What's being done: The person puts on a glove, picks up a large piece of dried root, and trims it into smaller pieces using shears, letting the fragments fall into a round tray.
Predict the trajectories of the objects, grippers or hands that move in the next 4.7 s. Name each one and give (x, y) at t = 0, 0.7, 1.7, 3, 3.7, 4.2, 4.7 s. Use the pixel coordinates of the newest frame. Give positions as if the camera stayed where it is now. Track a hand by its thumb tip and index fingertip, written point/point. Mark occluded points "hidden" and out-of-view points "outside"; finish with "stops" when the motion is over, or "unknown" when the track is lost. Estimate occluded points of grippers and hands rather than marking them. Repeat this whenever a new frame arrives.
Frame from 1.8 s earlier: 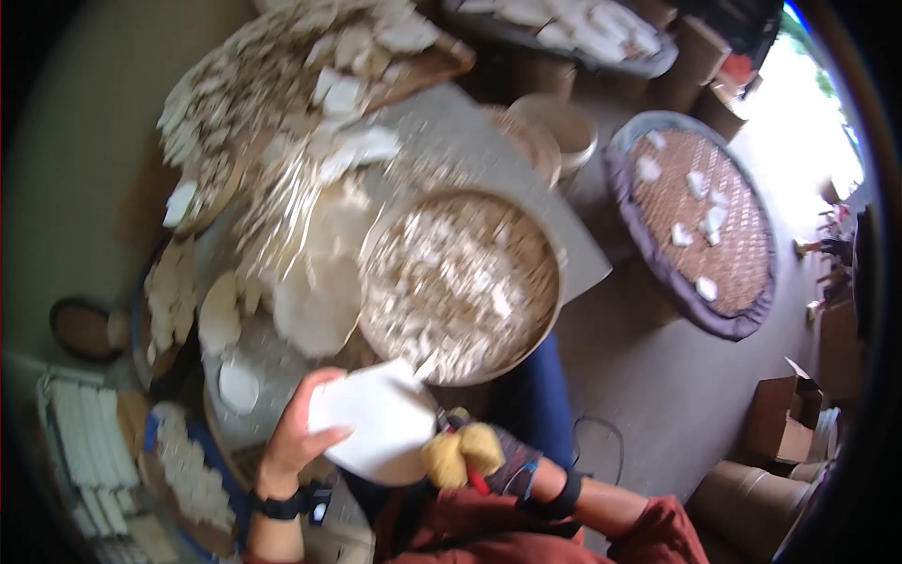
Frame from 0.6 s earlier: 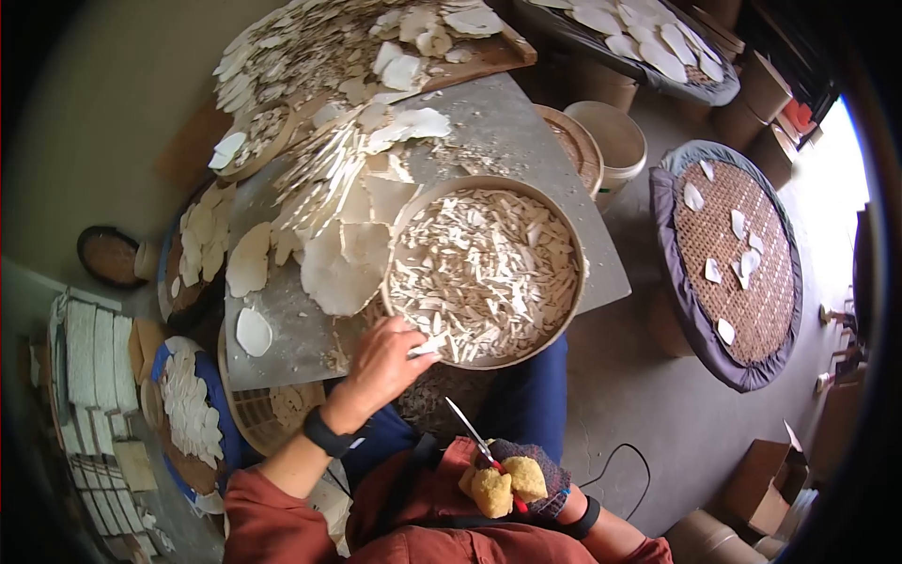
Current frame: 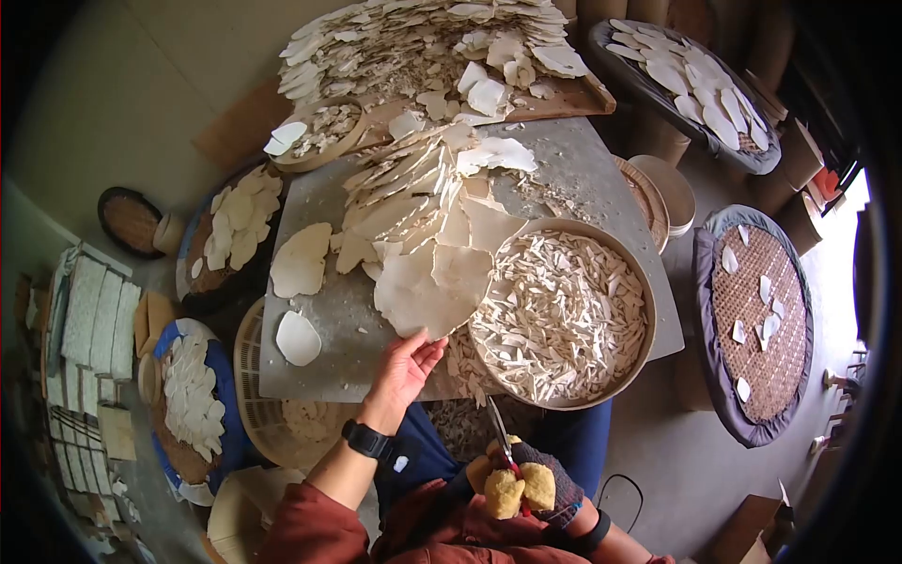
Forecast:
red shears with yellow padded handles: (510, 462) (502, 432) (527, 434) (545, 429) (536, 451) (530, 425) (521, 420)
large notched root slice with a rough center: (430, 289) (405, 310) (458, 355) (499, 370) (489, 381) (499, 376) (484, 359)
left hand: (419, 331)/(426, 331) (382, 352)/(384, 349) (426, 387)/(399, 332) (424, 382)/(432, 359) (410, 371)/(417, 372) (421, 392)/(421, 366) (438, 384)/(437, 361)
right hand: (501, 481)/(496, 461) (483, 457)/(487, 437) (503, 467)/(503, 445) (543, 455)/(525, 443) (535, 489)/(522, 465) (537, 435)/(527, 427) (513, 442)/(501, 427)

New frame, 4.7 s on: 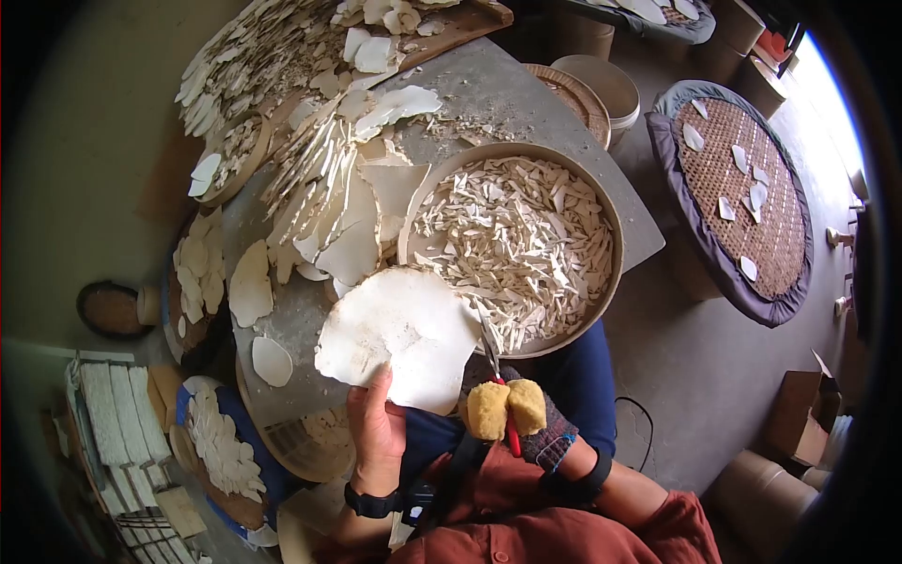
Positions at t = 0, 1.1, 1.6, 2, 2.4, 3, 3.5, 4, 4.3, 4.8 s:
red shears with yellow padded handles: (498, 378) (492, 391) (493, 390) (470, 403) (441, 409) (445, 398) (455, 394) (459, 394) stops
large notched root slice with a rough center: (399, 338) (398, 346) (400, 356) (378, 384) (353, 398) (348, 371) (361, 361) (370, 369) stops
left hand: (383, 370)/(380, 346) (399, 368)/(385, 335) (398, 374)/(386, 343) (376, 403)/(365, 371) (352, 417)/(341, 389) (382, 408)/(369, 386) (388, 394)/(376, 373) (390, 410)/(371, 379) (392, 418)/(372, 383) (389, 421)/(370, 382)
right hand: (496, 404)/(478, 391) (482, 431)/(476, 403) (484, 423)/(479, 406) (462, 441)/(455, 424) (453, 407)/(435, 414) (439, 436)/(435, 412) (446, 442)/(439, 417) (452, 437)/(442, 418) (453, 427)/(445, 411) (457, 431)/(447, 419)

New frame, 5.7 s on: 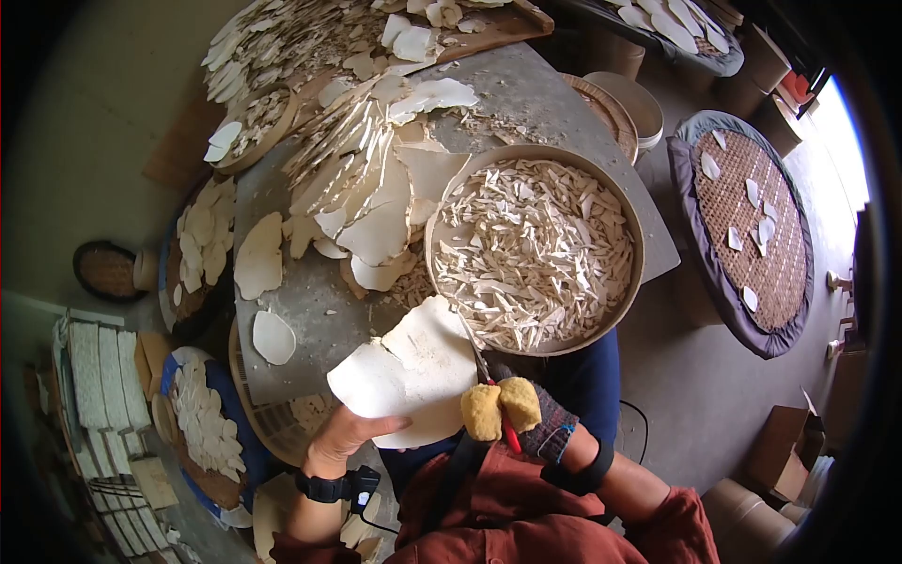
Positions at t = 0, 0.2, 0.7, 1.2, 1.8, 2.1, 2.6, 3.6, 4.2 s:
red shears with yellow padded handles: (489, 381) (502, 375) (512, 372) (525, 371) (507, 393) (503, 397) (505, 402) (525, 379) (450, 429)
large notched root slice with a rough center: (409, 374) (419, 359) (429, 356) (440, 357) (410, 320) (418, 328) (369, 341) (328, 431) hidden
left hand: (405, 420)/(398, 367) (401, 404)/(395, 369) (417, 398)/(395, 364) (410, 385)/(388, 335) (390, 337)/(346, 288) (392, 338)/(357, 284) (346, 365)/(346, 337) (286, 403)/(291, 359) (256, 277)/(235, 276)
right hand: (481, 415)/(467, 403) (496, 410)/(480, 394) (501, 416)/(492, 397) (530, 391)/(511, 384) (497, 434)/(484, 414) (495, 442)/(485, 420) (515, 405)/(497, 408) (533, 384)/(512, 388) (457, 430)/(453, 436)

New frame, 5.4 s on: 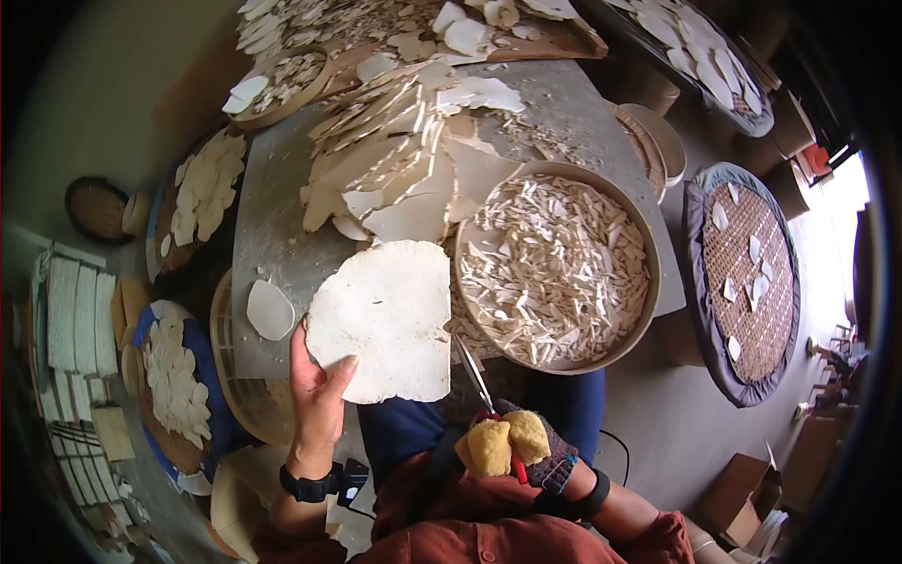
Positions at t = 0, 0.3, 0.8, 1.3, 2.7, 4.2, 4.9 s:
red shears with yellow padded handles: (493, 415) (522, 421) (542, 418) (520, 420) (554, 391) (524, 401) (526, 415)
broad rounded white root slice: (382, 321) (432, 321) (484, 350) (503, 296) (476, 340) (440, 323) (429, 377)
left hand: (356, 361)/(321, 312) (405, 357)/(375, 300) (449, 314)/(458, 291) (484, 363)/(472, 325) (473, 416)/(457, 375) (409, 367)/(371, 303) (375, 364)/(381, 375)
right hand: (479, 463)/(477, 431) (510, 459)/(507, 438) (545, 448)/(528, 431) (514, 456)/(516, 428) (572, 403)/(548, 391) (510, 441)/(497, 418) (552, 419)/(522, 420)

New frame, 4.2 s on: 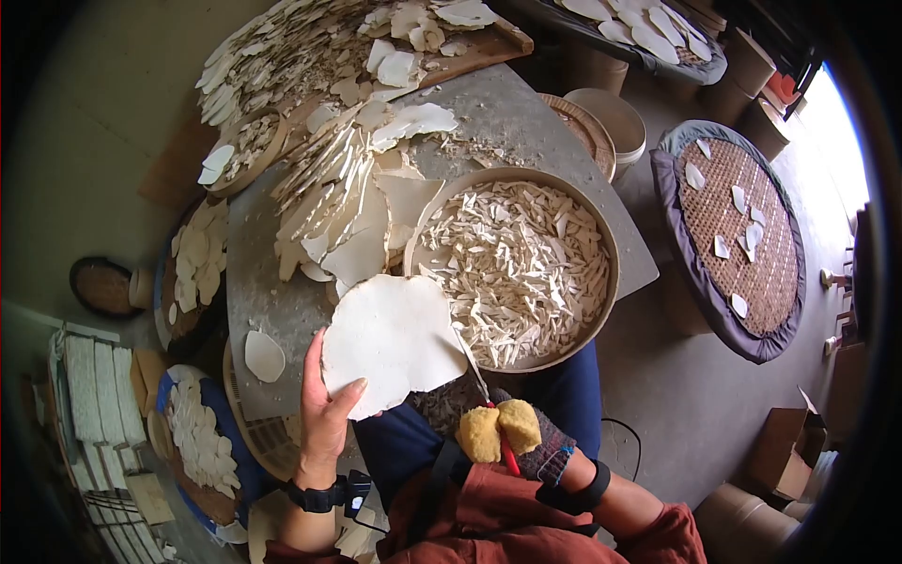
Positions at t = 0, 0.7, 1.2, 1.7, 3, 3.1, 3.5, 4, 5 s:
red shears with yellow padded handles: (489, 403) (487, 416) (488, 423) (499, 394) (468, 414) (463, 417) (447, 411) (444, 408) (456, 417)
broad rounded white root slice: (390, 341) (381, 390) (376, 381) (404, 364) (374, 369) (371, 373) (359, 387) (359, 391) (365, 392)
left hand: (361, 383)/(327, 333) (330, 383)/(335, 392) (323, 379)/(333, 390) (358, 404)/(348, 379) (364, 394)/(330, 362) unknown
right hand: (480, 444)/(465, 423) (516, 417)/(483, 421) (500, 440)/(480, 437) (502, 422)/(487, 408) (460, 448)/(448, 437) (456, 449)/(444, 437) (439, 446)/(427, 434) (451, 423)/(434, 417) (449, 452)/(440, 437)

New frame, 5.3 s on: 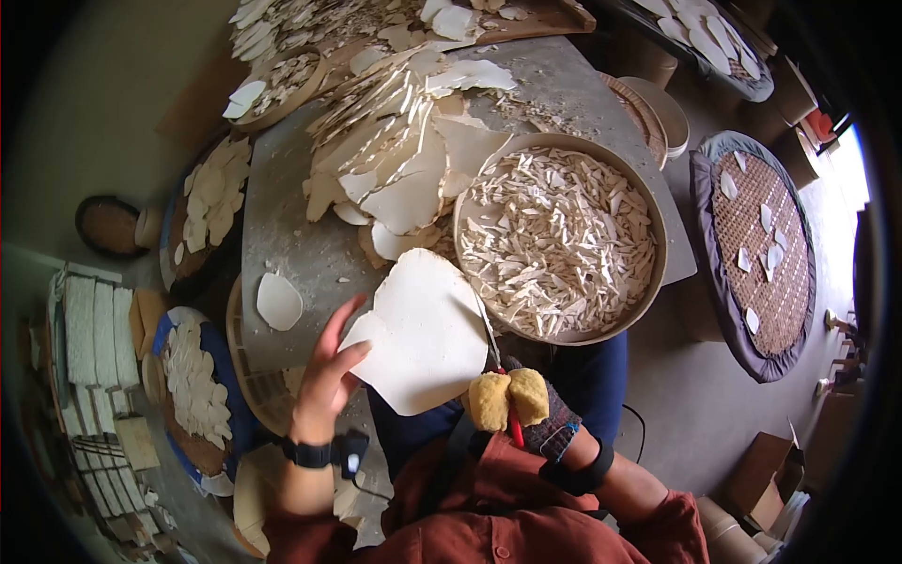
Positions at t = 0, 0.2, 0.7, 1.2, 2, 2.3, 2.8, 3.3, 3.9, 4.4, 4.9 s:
red shears with yellow padded handles: (500, 371) (494, 371) (489, 372) (490, 362) (513, 366) (499, 380) (493, 381) (522, 380) (497, 403) (517, 388) (522, 388)
broad rounded white root slice: (419, 333) (413, 333) (408, 342) (413, 352) (409, 330) (384, 313) (384, 310) (314, 326) hidden hidden hidden
angular root slice with a deep crack: (403, 200) (403, 200) (403, 200) (403, 200) (403, 200) (403, 200) (403, 200) (403, 200) (405, 195) (365, 271) (436, 328)
left hand: (370, 349)/(369, 301) (394, 374)/(382, 342) (406, 377)/(391, 342) (401, 392)/(395, 346) (356, 351)/(333, 311) (357, 332)/(313, 294) (357, 325)/(321, 272) (268, 313)/(279, 279) (403, 227)/(418, 226) (346, 343)/(349, 328) (368, 329)/(377, 305)
right hand: (490, 405)/(476, 388) (486, 404)/(473, 384) (476, 420)/(469, 393) (480, 401)/(467, 390) (504, 394)/(487, 385) (487, 426)/(484, 398) (484, 424)/(471, 407) (513, 410)/(505, 400) (488, 423)/(482, 424) (504, 433)/(504, 407) (513, 425)/(500, 408)

